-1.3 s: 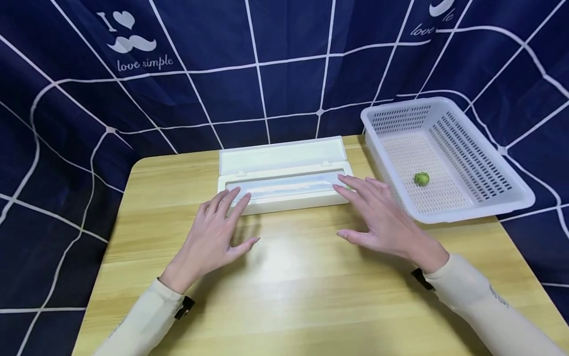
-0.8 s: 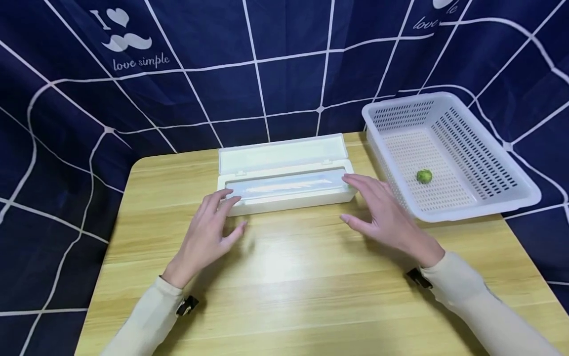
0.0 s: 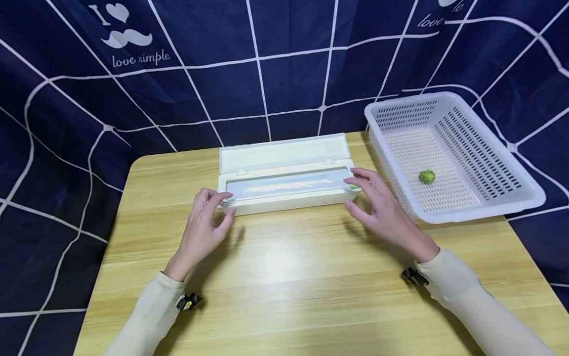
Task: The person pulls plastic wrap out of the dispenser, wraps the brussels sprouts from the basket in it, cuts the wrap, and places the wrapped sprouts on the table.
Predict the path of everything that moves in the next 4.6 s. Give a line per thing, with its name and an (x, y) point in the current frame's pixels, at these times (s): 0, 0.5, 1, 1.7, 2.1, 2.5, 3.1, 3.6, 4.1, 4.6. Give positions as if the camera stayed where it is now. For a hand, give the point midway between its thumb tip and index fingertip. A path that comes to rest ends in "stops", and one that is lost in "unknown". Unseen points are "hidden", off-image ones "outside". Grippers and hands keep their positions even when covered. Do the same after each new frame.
left hand: (240, 204) (239, 201) (241, 195) (242, 194) (242, 194) (239, 190) (238, 183) (237, 177) stops
right hand: (355, 193) (355, 190) (357, 187) (357, 185) (355, 184) (355, 184) (351, 183) (350, 182) (351, 181) (353, 177)

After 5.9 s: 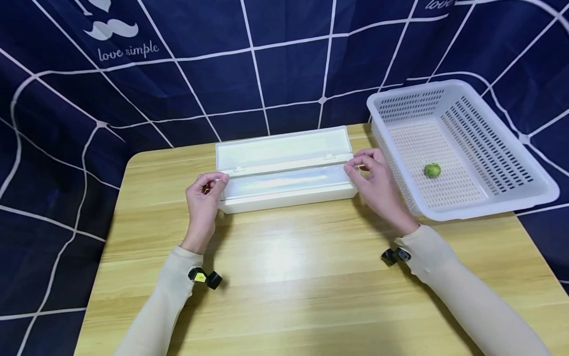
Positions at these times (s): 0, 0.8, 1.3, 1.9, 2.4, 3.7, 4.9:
left hand: (233, 176) (231, 176) (230, 174) (227, 173) (227, 172) (222, 170) (219, 168)
right hand: (357, 169) (359, 160) (359, 157) (359, 154) (361, 153) (362, 150) (364, 147)

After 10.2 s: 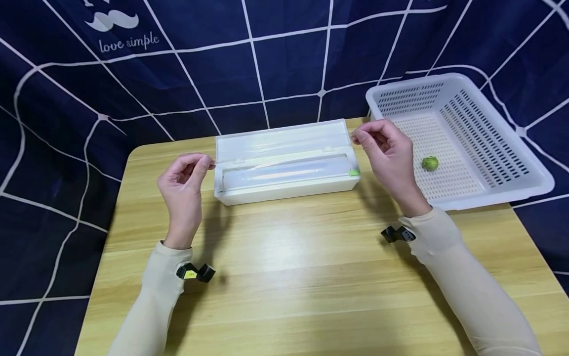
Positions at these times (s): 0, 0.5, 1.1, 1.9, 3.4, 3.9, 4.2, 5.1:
left hand: (214, 156) (213, 155) (213, 155) (211, 155) (206, 150) (205, 150) stops
right hand: (369, 131) (366, 134) (369, 133) (372, 130) (375, 124) (376, 123) (377, 123) (380, 123)

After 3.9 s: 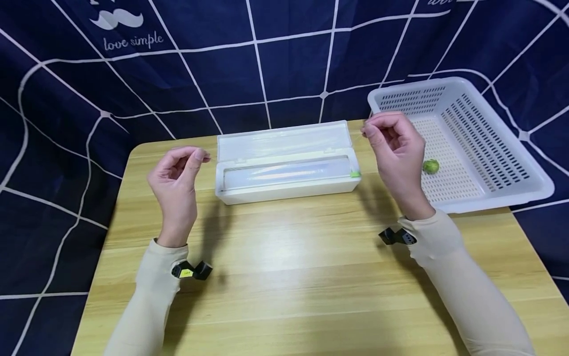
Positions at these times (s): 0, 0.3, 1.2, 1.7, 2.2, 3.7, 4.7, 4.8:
clear plastic wrap: (286, 158) (287, 158) (287, 159) (286, 159) (288, 161) (288, 166) (290, 175) (290, 176)
left hand: (207, 149) (206, 149) (204, 149) (201, 150) (200, 152) (196, 160) (194, 181) (195, 181)
right hand: (377, 125) (379, 126) (382, 126) (385, 126) (388, 128) (394, 137) (398, 159) (398, 160)

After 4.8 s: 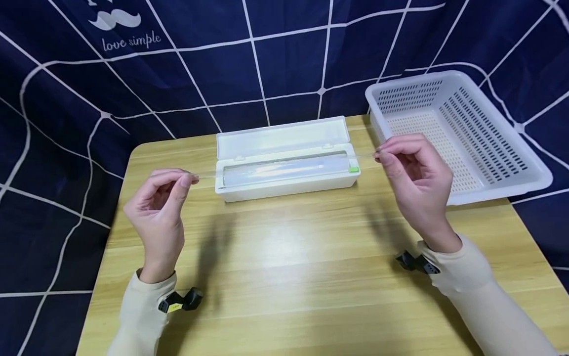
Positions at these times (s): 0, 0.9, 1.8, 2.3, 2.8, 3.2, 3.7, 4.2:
clear plastic wrap: (287, 170) (288, 182) (287, 199) (286, 207) (285, 212) (286, 215) stops
left hand: (194, 177) (197, 196) (201, 225) (207, 237) (217, 259) (220, 261) (232, 268) (236, 267)
right hand: (394, 152) (394, 177) (388, 216) (377, 234) (370, 242) (366, 251) stops

